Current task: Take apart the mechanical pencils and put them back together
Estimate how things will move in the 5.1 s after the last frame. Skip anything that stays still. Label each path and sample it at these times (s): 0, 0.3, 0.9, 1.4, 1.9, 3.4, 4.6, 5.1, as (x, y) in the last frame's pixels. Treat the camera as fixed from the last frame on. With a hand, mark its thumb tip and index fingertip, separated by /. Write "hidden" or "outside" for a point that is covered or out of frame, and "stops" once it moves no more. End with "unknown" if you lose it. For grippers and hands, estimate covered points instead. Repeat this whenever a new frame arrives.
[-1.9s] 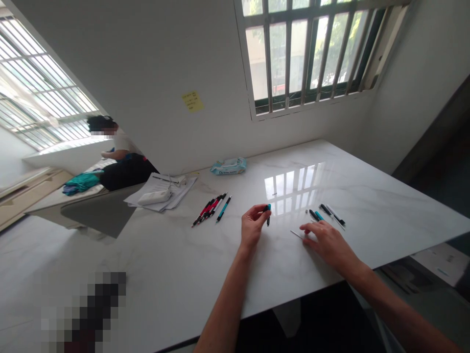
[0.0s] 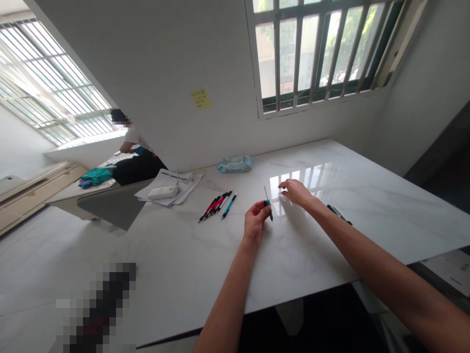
thin inner pencil tube: (266, 194) (272, 195) (273, 195) (277, 196) (278, 194) (274, 195) stops
right hand: (283, 191)/(279, 188) (282, 196)/(281, 199) (287, 200)/(281, 200) (285, 182)/(283, 180) (283, 185)/(283, 182) (278, 186)/(275, 193) (281, 183)/(281, 180) (279, 188)/(278, 185)

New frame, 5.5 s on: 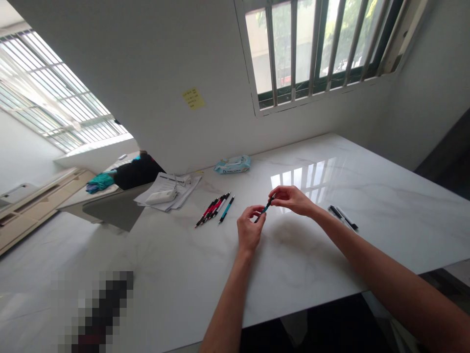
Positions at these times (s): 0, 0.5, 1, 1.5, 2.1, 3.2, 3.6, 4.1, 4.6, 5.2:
teal pencil barrel: (261, 214) (262, 212) (262, 214) (262, 214) (263, 214) (263, 214) (262, 212) (223, 206) (222, 204) (221, 209)
black pencil grip: (270, 201) (273, 201) (274, 203) (273, 205) (275, 204) (275, 203) (270, 201) (229, 198) (229, 199) hidden
left hand: (265, 213)/(265, 209) (264, 214)/(266, 207) (265, 215)/(268, 210) (266, 215)/(269, 210) (266, 215)/(269, 210) (266, 215)/(268, 210) (262, 216)/(264, 210) (223, 209)/(222, 206) (223, 207)/(223, 202) (251, 207)/(253, 205)
right hand: (271, 204)/(269, 198) (273, 206)/(271, 202) (273, 206)/(273, 205) (272, 209)/(272, 207) (272, 208)/(273, 208) (274, 206)/(274, 207) (273, 204)/(271, 196) (276, 200)/(272, 195) (291, 189)/(285, 185) (330, 222)/(311, 206)

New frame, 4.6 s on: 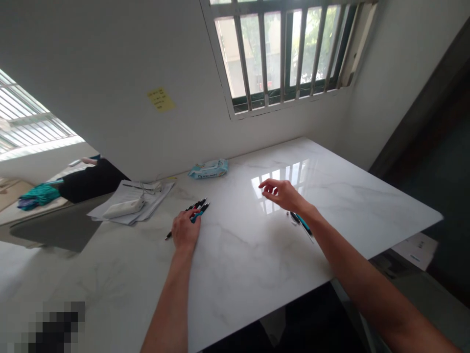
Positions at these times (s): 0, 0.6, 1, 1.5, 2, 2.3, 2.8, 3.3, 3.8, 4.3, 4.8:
black pencil grip: (295, 219) (295, 219) (277, 216) (257, 226) stops
small metal pencil tip: hidden hidden hidden hidden (270, 215) (266, 221) (265, 224) (264, 224) (265, 226) (262, 232) (262, 232)
left hand: (198, 216)/(199, 211) (226, 214)/(229, 213) (266, 227)/(263, 226) (261, 230)/(258, 229) (255, 226)/(255, 224) (258, 228)/(258, 225) (259, 229)/(260, 227) (260, 229)/(260, 227) (260, 230)/(261, 228) (263, 231)/(261, 225) (262, 228)/(259, 222)
right hand: (265, 194)/(260, 190) (302, 223)/(285, 209) (282, 223)/(272, 207) (285, 209)/(281, 204) (271, 215)/(272, 212) (267, 223)/(270, 217) (266, 225)/(267, 221) (266, 225)/(265, 225) (266, 225)/(271, 234) (264, 233)/(265, 243) (310, 225)/(308, 220)

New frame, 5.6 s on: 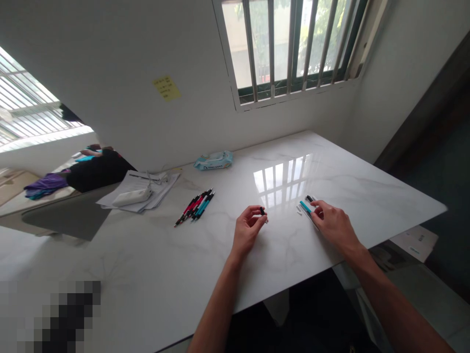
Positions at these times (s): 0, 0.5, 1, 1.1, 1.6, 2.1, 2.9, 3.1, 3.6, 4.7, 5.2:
teal pencil barrel: (307, 209) (270, 216) (267, 218) (268, 218) (269, 221) (269, 220) (268, 219) (267, 218) (268, 219) (264, 219) (262, 217)
thin inner pencil tube: hidden (309, 218) hidden hidden hidden hidden (306, 212) (309, 216) (317, 216) (265, 198) (259, 201)
small metal spring: (297, 207) hidden hidden hidden hidden hidden hidden hidden hidden hidden (271, 208)
right hand: (315, 212)/(312, 205) (275, 221)/(275, 214) (297, 211)/(296, 212) (302, 210)/(301, 211) (297, 208)/(295, 210) (272, 207)/(267, 207) (313, 217)/(311, 215) (322, 222)/(317, 219) (328, 222)/(318, 218) (265, 208)/(265, 207) (275, 208)/(271, 209)

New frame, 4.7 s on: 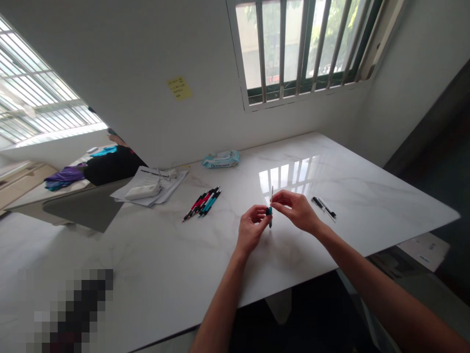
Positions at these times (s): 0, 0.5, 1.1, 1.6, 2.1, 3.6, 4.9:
black pencil grip: (267, 212) (264, 210) (269, 213) (270, 211) (270, 211) (282, 174) (270, 197)
teal pencil barrel: (270, 217) (268, 214) (274, 220) (274, 218) (274, 219) (255, 211) (255, 211)
small metal spring: hidden (276, 208) (270, 182) (271, 186) (269, 188) hidden hidden
left hand: (273, 216)/(269, 210) (271, 213)/(266, 209) (277, 217)/(271, 213) (277, 216)/(272, 212) (277, 216)/(272, 212) (258, 211)/(258, 208) (258, 211)/(259, 207)
right hand: (271, 206)/(271, 205) (280, 207)/(276, 208) (272, 180)/(271, 177) (272, 186)/(271, 179) (271, 189)/(270, 183) (283, 175)/(280, 174) (271, 200)/(268, 198)

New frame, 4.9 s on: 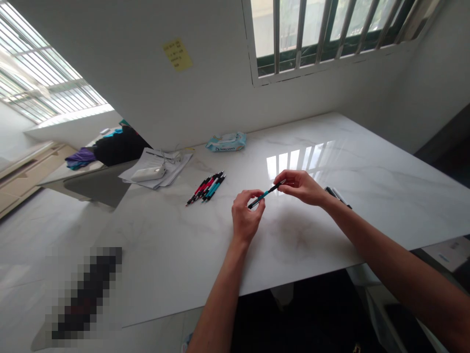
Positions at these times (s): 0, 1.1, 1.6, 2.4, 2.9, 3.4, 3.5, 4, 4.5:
black pencil grip: (277, 185) (278, 186) (276, 190) (279, 189) (279, 190) (277, 194) (275, 194) (273, 193) (224, 183)
teal pencil barrel: (259, 199) (259, 197) (261, 198) (263, 198) (262, 198) (263, 200) (259, 201) (261, 199) (215, 191)
left hand: (262, 200)/(264, 196) (263, 197)/(264, 192) (266, 197)/(266, 196) (266, 198)/(268, 196) (266, 198)/(268, 197) (268, 200)/(269, 198) (266, 199)/(265, 194) (267, 200)/(270, 195) (215, 192)/(216, 187)
right hand: (278, 189)/(274, 185) (277, 191)/(277, 187) (276, 188)/(279, 194) (273, 191)/(277, 191) (275, 195)/(277, 193) (273, 190)/(283, 201) (273, 191)/(280, 201) (274, 187)/(277, 195) (282, 178)/(280, 184)

